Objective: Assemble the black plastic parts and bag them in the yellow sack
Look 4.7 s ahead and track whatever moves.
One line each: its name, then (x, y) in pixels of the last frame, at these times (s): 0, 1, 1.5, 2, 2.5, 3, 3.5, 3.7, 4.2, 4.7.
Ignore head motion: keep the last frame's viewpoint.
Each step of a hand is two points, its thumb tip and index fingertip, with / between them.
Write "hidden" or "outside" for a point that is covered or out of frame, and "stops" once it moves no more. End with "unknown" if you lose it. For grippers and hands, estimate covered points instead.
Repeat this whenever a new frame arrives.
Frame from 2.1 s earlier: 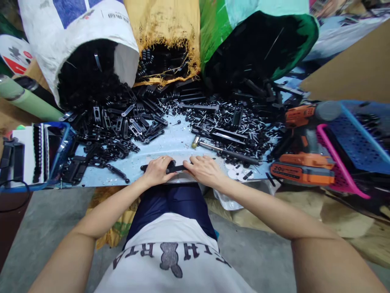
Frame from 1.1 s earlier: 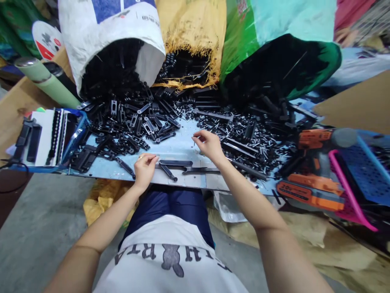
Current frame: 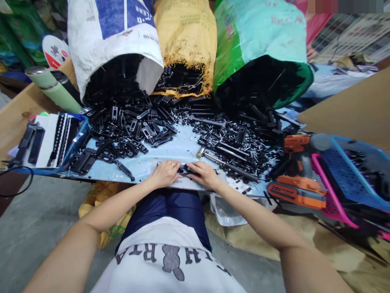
black hinged plastic channel: (177, 168) (191, 166) (182, 141) (177, 142) stops
long black plastic lever: (195, 173) (202, 170) (185, 142) hidden hidden hidden hidden hidden hidden hidden
black hinged plastic channel: hidden hidden (207, 111) (197, 110) (183, 165) (185, 164) (182, 160) (177, 164) (168, 165) (168, 167)
long black plastic lever: hidden hidden hidden hidden hidden hidden hidden hidden (202, 144) (205, 169)
left hand: (180, 176)/(181, 163) (196, 180)/(197, 160) (182, 140)/(179, 132) (165, 139)/(164, 136) (169, 169)/(170, 157) (175, 164)/(177, 155) (174, 159)/(177, 150) (169, 163)/(169, 151) (168, 166)/(173, 160) (176, 170)/(178, 163)
right hand: (190, 176)/(186, 164) (199, 144)/(195, 138) (204, 114)/(203, 112) (197, 120)/(199, 112) (183, 172)/(181, 163) (183, 162)/(178, 152) (179, 165)/(178, 150) (187, 140)/(184, 131) (203, 142)/(200, 134) (206, 173)/(211, 170)

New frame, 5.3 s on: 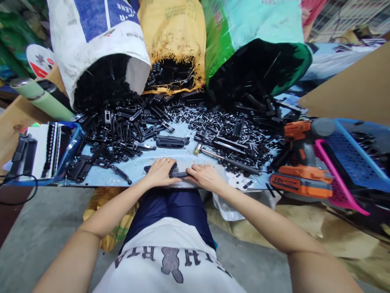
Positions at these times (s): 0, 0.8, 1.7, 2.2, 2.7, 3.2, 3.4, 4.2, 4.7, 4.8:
black hinged plastic channel: (165, 169) (171, 167) (168, 165) (168, 166) (169, 166) (169, 166) (169, 165) (172, 169) (171, 174) (173, 185)
long black plastic lever: (190, 174) (189, 172) (189, 173) (189, 173) (189, 173) (191, 175) (191, 173) (189, 172) (187, 177) (185, 188)
left hand: (179, 178)/(176, 164) (188, 128)/(192, 127) (150, 161)/(150, 163) (150, 160)/(151, 162) (154, 162)/(157, 159) (152, 164)/(158, 160) (152, 165)/(157, 161) (181, 176)/(178, 165) (171, 166)/(165, 169) (172, 178)/(166, 179)
right hand: (186, 178)/(189, 174) (192, 174)/(193, 169) (195, 129)/(196, 123) (181, 161)/(184, 159) (181, 165)/(183, 161) (181, 175)/(180, 164) (182, 178)/(181, 164) (184, 176)/(180, 165) (186, 184)/(196, 178) (191, 198)/(199, 188)

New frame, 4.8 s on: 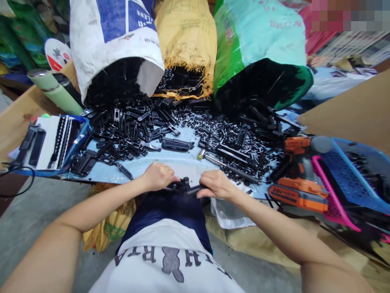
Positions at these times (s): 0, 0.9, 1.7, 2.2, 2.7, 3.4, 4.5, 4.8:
black hinged plastic channel: (178, 186) (181, 132) stops
long black plastic lever: (196, 190) (184, 132) hidden hidden hidden hidden hidden hidden
black hinged plastic channel: hidden (191, 106) (192, 170) (185, 166) (181, 170) stops
short black plastic link: hidden (164, 125) (159, 171) (162, 170) (176, 174) (389, 161) hidden hidden
black plastic link with round tip: (124, 171) (124, 171) (124, 171) (124, 171) (124, 171) (133, 171) (171, 183) (164, 186)
left hand: (179, 179)/(171, 180) (177, 131)/(178, 126) (159, 175)/(158, 167) (166, 175)/(169, 164) (174, 180)/(174, 181) (137, 165)/(128, 170) (169, 188)/(167, 193) (167, 188)/(169, 191)
right hand: (198, 200)/(204, 192) (188, 110)/(192, 107) (208, 179)/(204, 172) (182, 166)/(178, 157) (181, 173)/(181, 171) (361, 158)/(376, 162) (175, 177)/(175, 177) (171, 179)/(172, 179)

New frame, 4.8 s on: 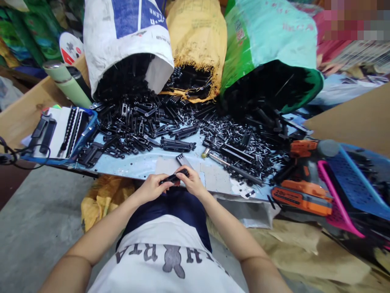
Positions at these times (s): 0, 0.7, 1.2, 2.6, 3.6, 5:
black plastic link with round tip: (172, 177) (174, 171) (166, 160) (172, 160) hidden hidden
left hand: (172, 183)/(173, 186) (152, 147)/(155, 143) (160, 161)/(161, 159) (174, 163)/(175, 156) (178, 167)/(186, 160) (204, 129)/(203, 136)
right hand: (176, 174)/(177, 175) (177, 164)/(179, 166) (168, 161)/(170, 160) (181, 163)/(181, 153) (207, 153)/(205, 145) (226, 131)/(224, 133)

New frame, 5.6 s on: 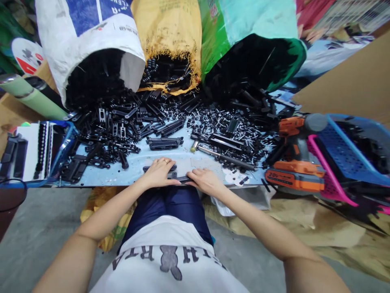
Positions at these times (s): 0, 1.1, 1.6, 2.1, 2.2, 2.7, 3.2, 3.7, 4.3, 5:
black hinged plastic channel: (162, 169) (166, 169) (166, 169) (166, 169) (166, 169) (167, 170) (166, 170) (169, 171) stops
long black plastic lever: (190, 179) (191, 174) (193, 175) (194, 174) (194, 174) (194, 174) (194, 174) (191, 173) (194, 172) (189, 172)
left hand: (180, 184)/(176, 165) (159, 137)/(162, 134) (171, 117)/(173, 118) (150, 156)/(153, 155) (146, 163)/(149, 163) (151, 168)/(154, 166) (148, 173)/(155, 168) (180, 182)/(176, 167) (182, 181)/(178, 168) (182, 179)/(178, 167)
right hand: (186, 184)/(190, 179) (191, 177)/(192, 172) (194, 173)/(193, 165) (196, 127)/(196, 125) (196, 127)/(195, 124) (184, 158)/(182, 156) (182, 169)/(178, 168) (185, 169)/(179, 168) (184, 178)/(180, 169) (187, 178)/(181, 168)

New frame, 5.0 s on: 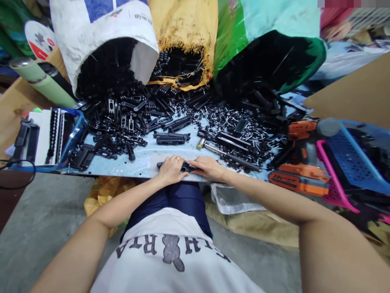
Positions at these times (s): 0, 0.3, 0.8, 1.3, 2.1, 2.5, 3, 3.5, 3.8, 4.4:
black hinged plastic channel: (179, 123) (179, 123) (179, 123) (179, 123) (179, 123) (175, 125) (178, 128) (175, 135) stops
black hinged plastic channel: (177, 166) (176, 164) (176, 162) (175, 160) (195, 219) (176, 166) (176, 167) (174, 129) (177, 126) (177, 126)
long black plastic lever: (195, 168) (198, 167) (201, 166) (201, 166) (210, 230) (184, 170) (184, 171) hidden hidden hidden
small brass-headed hammer: (226, 156) (226, 156) (222, 154) (232, 156) (231, 143) stops
flat black plastic channel: hidden hidden hidden hidden hidden hidden hidden hidden (182, 108) (194, 150)
left hand: (188, 174)/(184, 163) (178, 174)/(179, 162) (167, 165)/(175, 160) (172, 169)/(176, 160) (188, 208)/(187, 196) (184, 177)/(180, 160) (180, 175)/(181, 164) (174, 133)/(173, 128) (173, 116)/(177, 118) (170, 129)/(172, 121)
right hand: (192, 174)/(187, 164) (200, 172)/(200, 158) (221, 154)/(223, 154) (228, 160)/(230, 161) unknown

